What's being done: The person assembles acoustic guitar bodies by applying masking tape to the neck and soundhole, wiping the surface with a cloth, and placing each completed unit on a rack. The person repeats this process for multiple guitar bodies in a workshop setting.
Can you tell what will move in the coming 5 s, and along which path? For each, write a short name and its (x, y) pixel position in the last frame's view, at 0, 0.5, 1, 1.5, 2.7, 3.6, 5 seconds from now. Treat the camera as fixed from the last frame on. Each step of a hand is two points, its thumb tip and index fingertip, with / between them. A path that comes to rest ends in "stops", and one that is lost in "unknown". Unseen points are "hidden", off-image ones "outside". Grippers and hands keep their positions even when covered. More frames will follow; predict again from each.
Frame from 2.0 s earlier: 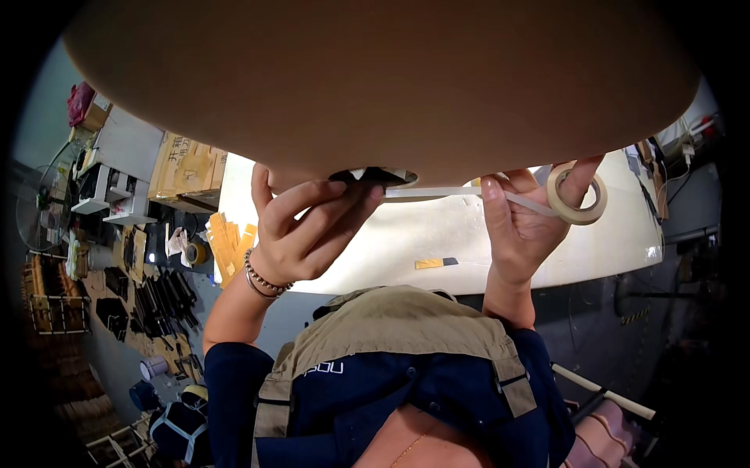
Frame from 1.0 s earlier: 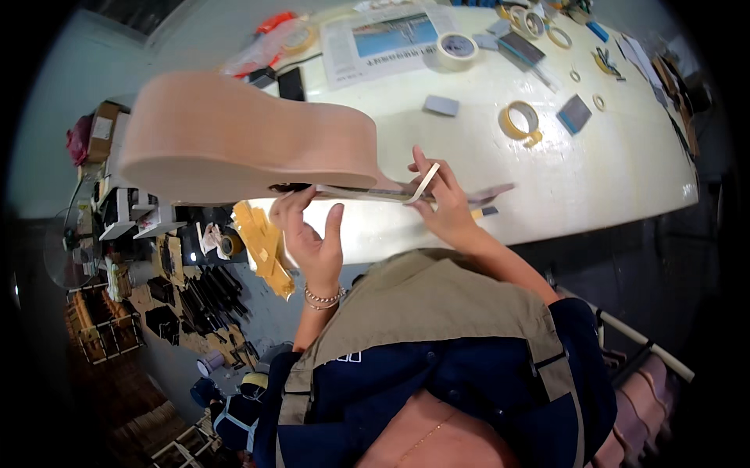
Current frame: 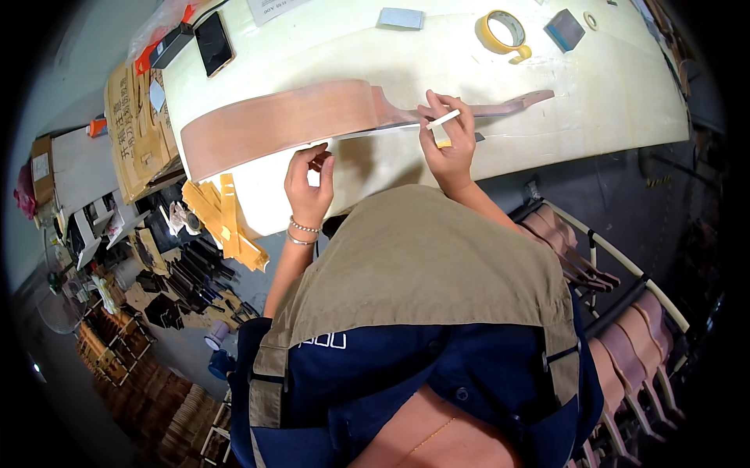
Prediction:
small unfinished wooden guitar: (328, 113) (323, 117) (319, 123) (317, 128) (309, 129) (304, 148) (327, 137)
narrow white tape roll: (443, 119) (539, 118) (554, 117) (552, 118) (549, 118) (570, 120) (570, 120)
left hand: (331, 157)/(322, 149) (323, 152)/(328, 146) (324, 157)/(324, 150) (358, 158)/(372, 129) (492, 120)/(485, 112) (420, 140)/(413, 122) (219, 167)/(194, 159)
right hand: (427, 125)/(426, 95) (514, 111)/(539, 94) (538, 111)/(557, 97) (534, 113)/(555, 99) (527, 110)/(548, 97) (480, 150)/(484, 113) (427, 149)/(415, 151)

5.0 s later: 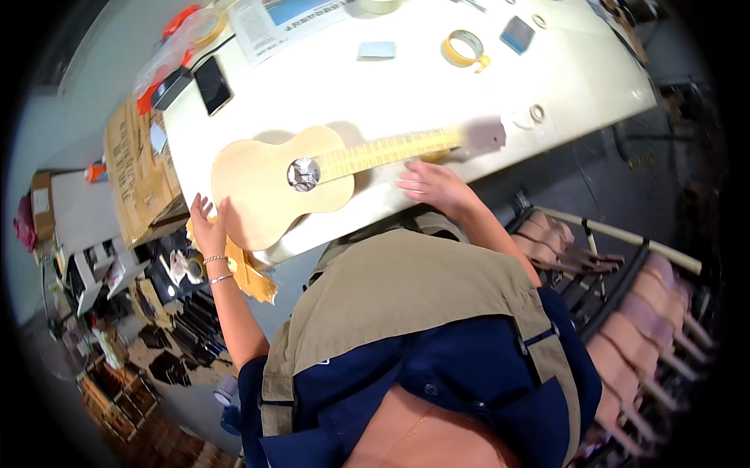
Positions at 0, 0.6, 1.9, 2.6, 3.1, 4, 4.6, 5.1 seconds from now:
small unfinished wooden guitar: (322, 170) (528, 260) (580, 417) (584, 420) (584, 420) hidden hidden hidden
small unfinished wooden guitar: hidden (545, 442) (545, 442) (547, 447) outside (310, 156) (315, 150) (318, 145)
long amber tape strip: hidden hidden hidden hidden outside (401, 133) stops
short amber tape strip: hidden hidden hidden hidden (580, 454) (447, 271) (339, 147) (342, 143)
left hand: (223, 200)/(198, 194) (377, 252)/(390, 205) (459, 276)/(479, 259) (446, 262)/(464, 248) (445, 256)/(457, 242) (340, 163)/(324, 129) (342, 165)/(337, 143) (342, 155)/(336, 141)
right hand: (417, 160)/(406, 168) (626, 318)/(636, 312) (600, 454)/(593, 463) outside unknown

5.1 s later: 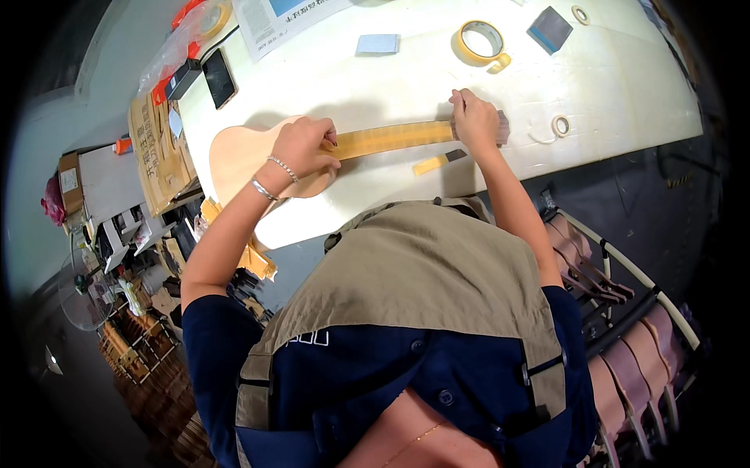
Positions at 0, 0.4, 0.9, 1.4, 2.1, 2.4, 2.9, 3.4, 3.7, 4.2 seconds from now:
yellow masking tape roll: (479, 44) (479, 44) (479, 44) (479, 44) (479, 44) (479, 44) (479, 44) (479, 44) (474, 42) (463, 83)
long amber tape strip: (401, 136) (401, 136) (401, 136) (401, 136) (399, 139) (400, 138) (230, 112) (235, 231) hidden hidden
short amber tape strip: (334, 147) (335, 149) (279, 169) (236, 248) hidden hidden hidden hidden hidden hidden
left hand: (334, 160)/(327, 146) (337, 165)/(327, 152) (257, 163)/(264, 161) (228, 246)/(227, 254) (342, 144)/(343, 136) (350, 140)/(342, 141) (180, 207)/(179, 206) (236, 254)/(242, 262) (234, 250)/(222, 270) (394, 141)/(378, 115)
right hand: (455, 93)/(456, 101) (455, 94)/(458, 103) (457, 92)/(458, 101) (462, 90)/(461, 101) (460, 93)/(461, 103) (456, 92)/(460, 103) (451, 94)/(456, 102) (478, 94)/(476, 99) (475, 64)/(480, 54) (446, 94)/(468, 61)

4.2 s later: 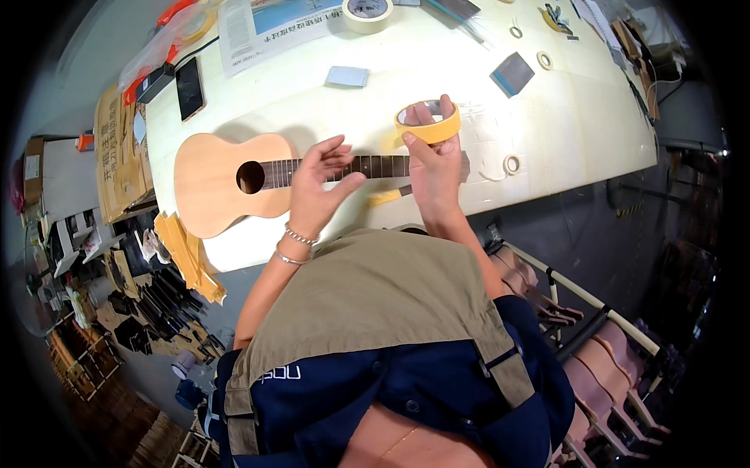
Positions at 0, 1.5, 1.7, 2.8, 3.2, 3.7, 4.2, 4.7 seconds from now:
yellow masking tape roll: (427, 122) (483, 169) (479, 170) (466, 151) (471, 154) (480, 146) (469, 150) (464, 151)
yellow-handled knife: (389, 195) (389, 195) (389, 195) (397, 168) (392, 196) stops
left hand: (355, 172)/(342, 146) (280, 191)/(263, 160) (329, 196)/(311, 158) (405, 164)/(393, 141) (404, 188)/(397, 164) (267, 175)/(262, 177) (263, 179)/(254, 177) (305, 199)/(277, 168)
right hand: (409, 131)/(434, 101) (452, 164)/(496, 141) (447, 161)/(487, 140) (427, 156)/(431, 134) (441, 154)/(457, 131) (490, 147)/(489, 127) (438, 147)/(470, 117) (430, 145)/(468, 116)

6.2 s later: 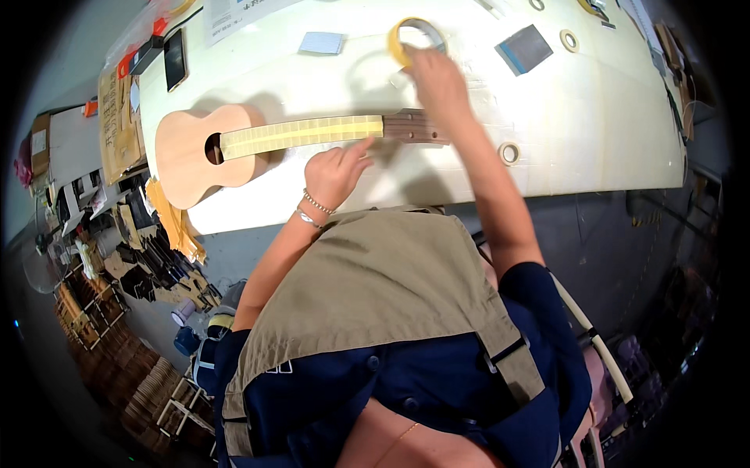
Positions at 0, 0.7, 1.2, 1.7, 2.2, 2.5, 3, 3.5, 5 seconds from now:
yellow masking tape roll: (417, 42) (432, 46) stops
light blue sanding pad: (321, 43) (321, 44) (241, 154) (253, 113) (268, 74) (304, 45) stops
newspaper sheet with blue photo: (246, 14) (246, 14) (246, 14) (246, 14) (246, 14) (246, 14) (246, 14) (246, 14) outside
left hand: (370, 160)/(370, 138) (206, 142)/(181, 128) (219, 140)/(190, 129) (218, 138)/(189, 129) (221, 140)/(215, 132) (239, 134)/(239, 136) (241, 143)/(241, 149) (182, 191)/(177, 191) (297, 3)/outside
right hand: (406, 82)/(402, 58) (348, 60)/(343, 39) (255, 160)/(239, 151) (243, 142)/(235, 140) (265, 86)/(263, 76) (315, 108)/(316, 93) (315, 108)/(321, 106) (320, 106)/(324, 103) (385, 11)/(400, 0)

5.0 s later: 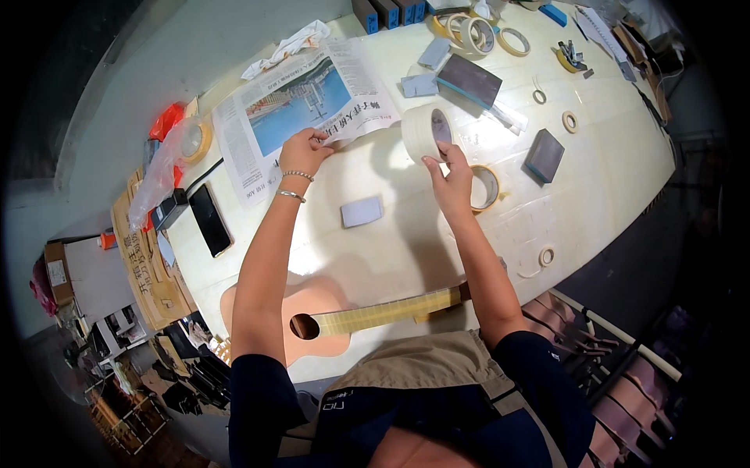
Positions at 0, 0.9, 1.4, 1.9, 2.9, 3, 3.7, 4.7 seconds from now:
wide white tape roll: (427, 132) (382, 136) stops
newspaper sheet with blue photo: (302, 111) (273, 66) (331, 305) (386, 368) (301, 311) (298, 307) (305, 314) (303, 321)
left hand: (324, 148)/(320, 140) (277, 108)/(271, 106) (352, 344)/(346, 328) (375, 377)/(371, 367) (301, 303)/(296, 271) (301, 302)/(296, 270) (289, 295)/(289, 272) (354, 337)/(350, 324)
right hand: (424, 158)/(434, 143) (383, 172)/(376, 149) (385, 270)/(374, 266) (380, 342)/(365, 336) (385, 266)/(388, 263) (384, 266)/(387, 263) (384, 266)/(388, 261) (406, 288)/(408, 290)

